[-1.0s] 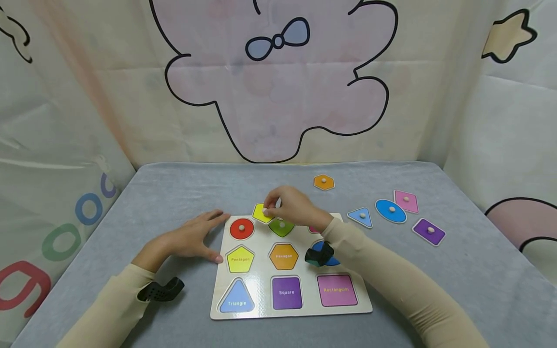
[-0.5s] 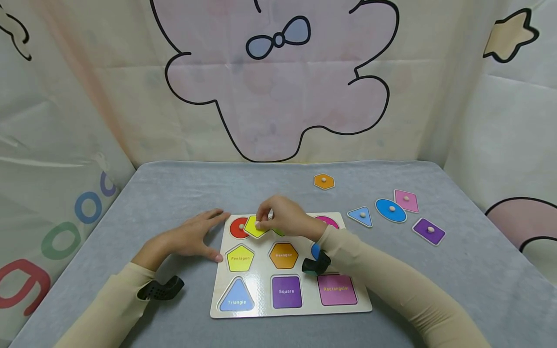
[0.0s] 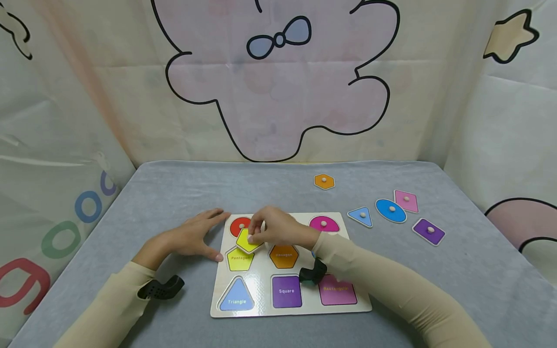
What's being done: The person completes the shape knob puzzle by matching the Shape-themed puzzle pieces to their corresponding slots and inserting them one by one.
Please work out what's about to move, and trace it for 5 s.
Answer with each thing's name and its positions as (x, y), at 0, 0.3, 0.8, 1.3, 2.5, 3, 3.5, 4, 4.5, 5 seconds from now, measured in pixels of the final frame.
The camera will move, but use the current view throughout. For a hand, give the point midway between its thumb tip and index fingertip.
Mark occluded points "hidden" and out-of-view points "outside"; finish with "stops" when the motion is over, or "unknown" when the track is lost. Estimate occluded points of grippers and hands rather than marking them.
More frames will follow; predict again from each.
yellow pentagon puzzle piece: (249, 242) (245, 249) (241, 254) stops
right hand: (253, 241) (248, 248) (244, 254) (241, 257) (240, 259) (241, 260) (240, 261) (240, 258) (251, 247) (268, 222)

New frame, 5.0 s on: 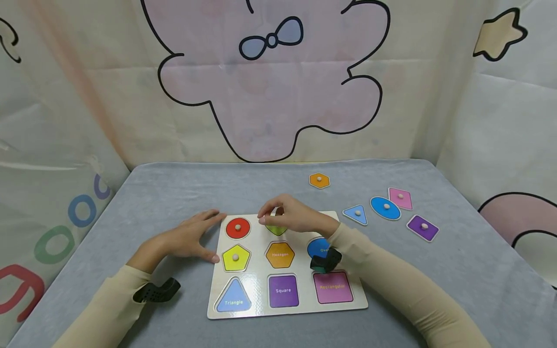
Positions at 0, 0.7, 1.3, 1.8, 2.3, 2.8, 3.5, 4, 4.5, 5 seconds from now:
orange hexagon puzzle piece: (319, 181) (319, 181) (319, 181) (319, 181) (318, 181) (317, 182) (316, 182) (309, 185) (299, 195) (292, 203)
right hand: (263, 222) (289, 187) (310, 172) (321, 174) (321, 180) (323, 182) (323, 181) (315, 184) (304, 194) (298, 202)

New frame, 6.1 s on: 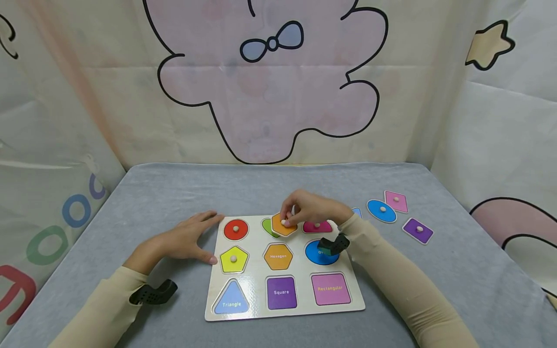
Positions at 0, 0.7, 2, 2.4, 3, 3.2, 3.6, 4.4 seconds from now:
orange hexagon puzzle piece: (284, 224) (280, 238) (277, 253) stops
right hand: (287, 226) (283, 238) (280, 253) (280, 255) stops

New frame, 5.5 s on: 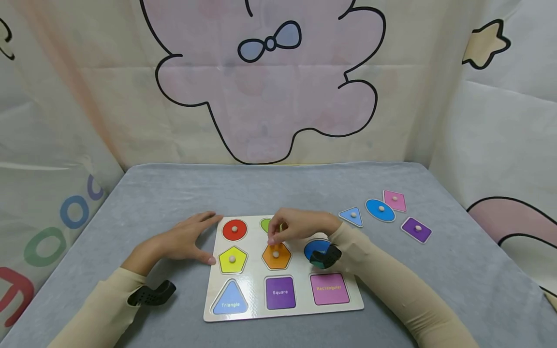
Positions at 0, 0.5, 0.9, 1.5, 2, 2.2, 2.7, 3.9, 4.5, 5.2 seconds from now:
blue oval puzzle piece: (380, 211) (380, 211) (380, 211) (380, 211) (380, 211) (380, 211) (381, 211) (379, 209) (374, 207) (364, 210)
right hand: (274, 248) (285, 227) (310, 214) (344, 201) (368, 195) (376, 197) (385, 210) (385, 209) (379, 207) (369, 210)

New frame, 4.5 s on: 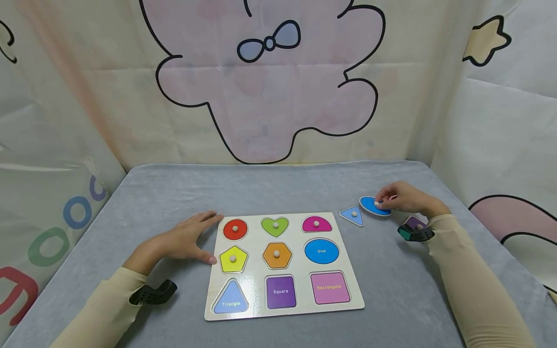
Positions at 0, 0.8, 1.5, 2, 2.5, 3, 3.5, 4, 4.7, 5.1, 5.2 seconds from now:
blue oval puzzle piece: (375, 206) (365, 208) (355, 214) (349, 216) (343, 220) (338, 224) (333, 229) (329, 235) (324, 245) (322, 247) (322, 249)
right hand: (381, 206) (370, 209) (360, 213) (353, 215) (348, 220) (343, 225) (338, 230) (334, 236) (328, 246) (327, 249) (328, 250)

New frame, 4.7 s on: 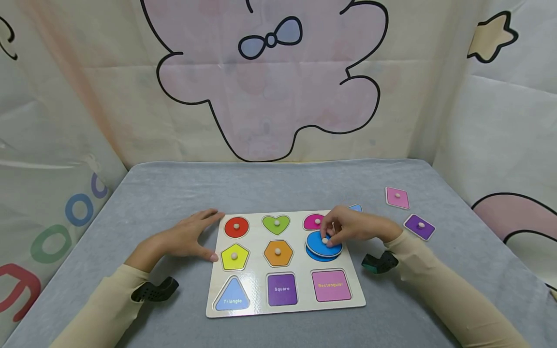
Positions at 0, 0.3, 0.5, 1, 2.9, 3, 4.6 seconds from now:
right hand: (329, 245) (328, 248) (329, 249) (327, 250) (337, 226) (340, 222) (360, 214)

